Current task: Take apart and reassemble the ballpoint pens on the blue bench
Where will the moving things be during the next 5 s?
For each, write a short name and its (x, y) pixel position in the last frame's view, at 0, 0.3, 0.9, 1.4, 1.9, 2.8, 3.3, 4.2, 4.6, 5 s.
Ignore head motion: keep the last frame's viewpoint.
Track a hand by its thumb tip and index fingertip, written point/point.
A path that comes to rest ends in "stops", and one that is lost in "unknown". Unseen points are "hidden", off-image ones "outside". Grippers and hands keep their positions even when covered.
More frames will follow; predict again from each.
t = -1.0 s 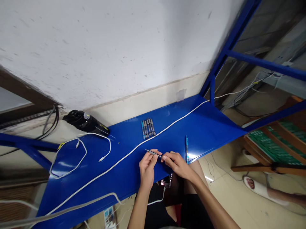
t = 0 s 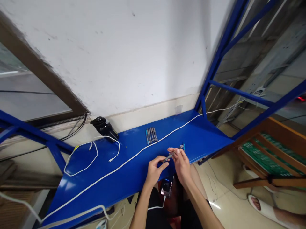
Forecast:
grey ballpoint pen: (171, 155) (195, 149) (209, 159) (190, 153) (159, 132) (155, 133) stops
blue ballpoint pen: (184, 146) (184, 146) (184, 146) (184, 146) (184, 146) (183, 147) (183, 148) (161, 154) stops
left hand: (169, 162)/(169, 160) (165, 158)/(166, 158) (164, 158)/(165, 159) (163, 157)/(165, 160) (162, 155)/(165, 159) (161, 154)/(164, 159) (161, 155)/(164, 159) (156, 154)/(158, 148) (158, 154)/(158, 155) (157, 154)/(157, 153)
right hand: (177, 150)/(174, 151) (207, 144)/(201, 154) (235, 154)/(223, 165) (202, 148)/(190, 152) (155, 138)/(156, 133) (170, 142)/(175, 137) (183, 148)/(183, 149) (162, 154)/(160, 158) (161, 158)/(158, 160) (162, 156)/(158, 156)

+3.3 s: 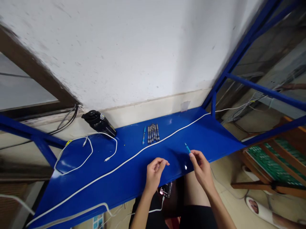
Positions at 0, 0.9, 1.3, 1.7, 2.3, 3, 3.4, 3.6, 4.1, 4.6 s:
blue ballpoint pen: (189, 152) (165, 158) (163, 160) (163, 158) (161, 161) (155, 156) (155, 156) (157, 157) (162, 160) (157, 161)
left hand: (165, 160)/(168, 164) (158, 158)/(160, 150) (160, 158)/(160, 158) (160, 158)/(159, 155) (161, 158)/(158, 160) (148, 155)/(150, 153) (147, 155)/(149, 153) (150, 155)/(151, 153) (165, 159)/(165, 157) (156, 156)/(159, 158)
right hand: (191, 153)/(189, 153) (166, 159)/(163, 163) (164, 163)/(160, 164) (166, 160)/(160, 160) (166, 161)/(164, 162) (169, 159)/(161, 154) (168, 159)/(164, 154) (167, 159)/(166, 157) (167, 162)/(167, 160) (172, 197)/(169, 197)

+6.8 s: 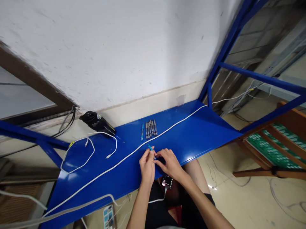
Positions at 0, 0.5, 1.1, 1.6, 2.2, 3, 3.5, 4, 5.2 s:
blue ballpoint pen: (153, 153) (154, 152) (154, 153) (154, 151) (152, 151) (157, 150) (156, 150) (155, 150) (163, 159)
left hand: (152, 151)/(153, 147) (153, 151)/(155, 150) (157, 152)/(162, 151) (156, 152)/(159, 154) (154, 152)/(156, 154) (155, 152)/(161, 156) (157, 152)/(158, 155) (157, 152)/(158, 154) (161, 154)/(164, 154)
right hand: (154, 160)/(156, 158) (163, 157)/(159, 154) (175, 194)/(174, 195) (175, 194)/(175, 198) (174, 196)/(174, 199) (170, 193)/(171, 196) (169, 188)/(170, 190) (171, 188)/(171, 189) (173, 171)/(170, 170)

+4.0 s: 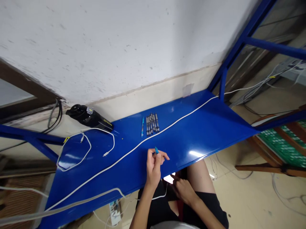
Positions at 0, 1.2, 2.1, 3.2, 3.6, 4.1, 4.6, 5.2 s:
blue ballpoint pen: (157, 152) (166, 161) (194, 145) (198, 140) (171, 119) (159, 121) stops
left hand: (159, 153)/(160, 155) (164, 158)/(167, 156) (149, 163)/(152, 157) (144, 161)/(144, 157) (143, 161)/(144, 159) (143, 162)/(145, 159) (143, 161)/(144, 158) (143, 136)/(138, 130)
right hand: (173, 184)/(172, 185) (178, 176)/(174, 174) (208, 133)/(204, 135) (212, 130)/(201, 141) (164, 126)/(166, 119) (160, 133)/(160, 123) (178, 144)/(180, 134) (181, 143)/(182, 136)

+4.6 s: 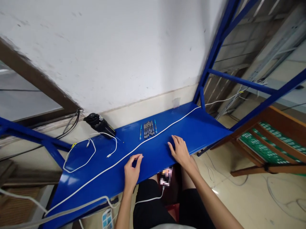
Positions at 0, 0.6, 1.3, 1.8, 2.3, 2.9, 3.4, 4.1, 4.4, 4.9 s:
blue ballpoint pen: (141, 132) (141, 132) (143, 129) (142, 130) (139, 125) (159, 134) (161, 135) stops
left hand: (141, 156)/(142, 155) (141, 138)/(137, 134) (144, 130)/(143, 128) (142, 131)/(141, 127) (140, 127)/(139, 124) (159, 136)/(158, 134) (159, 133)/(162, 130) (160, 135)/(158, 133) (160, 134)/(160, 133) (161, 136)/(158, 136)
right hand: (169, 143)/(170, 135) (171, 142)/(172, 136) (171, 142)/(172, 137) (171, 141)/(172, 137) (171, 142)/(172, 138) (171, 141)/(170, 138) (165, 140)/(162, 141) (163, 141)/(162, 142) (164, 141)/(165, 142) (164, 141)/(163, 140)

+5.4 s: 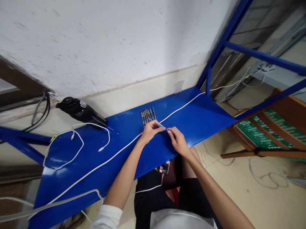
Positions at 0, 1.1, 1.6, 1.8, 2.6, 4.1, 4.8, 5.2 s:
left hand: (166, 129)/(162, 127) (157, 119)/(156, 119) (159, 121)/(159, 120) (162, 123)/(162, 122) (169, 131)/(167, 129) (166, 129)/(165, 128) (163, 125)/(166, 127) (164, 127)/(166, 128)
right hand: (169, 132)/(165, 132) (172, 130)/(169, 129) (172, 130)/(170, 129) (171, 131)/(168, 129) (168, 133)/(168, 133) (167, 133)/(167, 136) (163, 146)/(157, 140) (163, 146)/(157, 140)

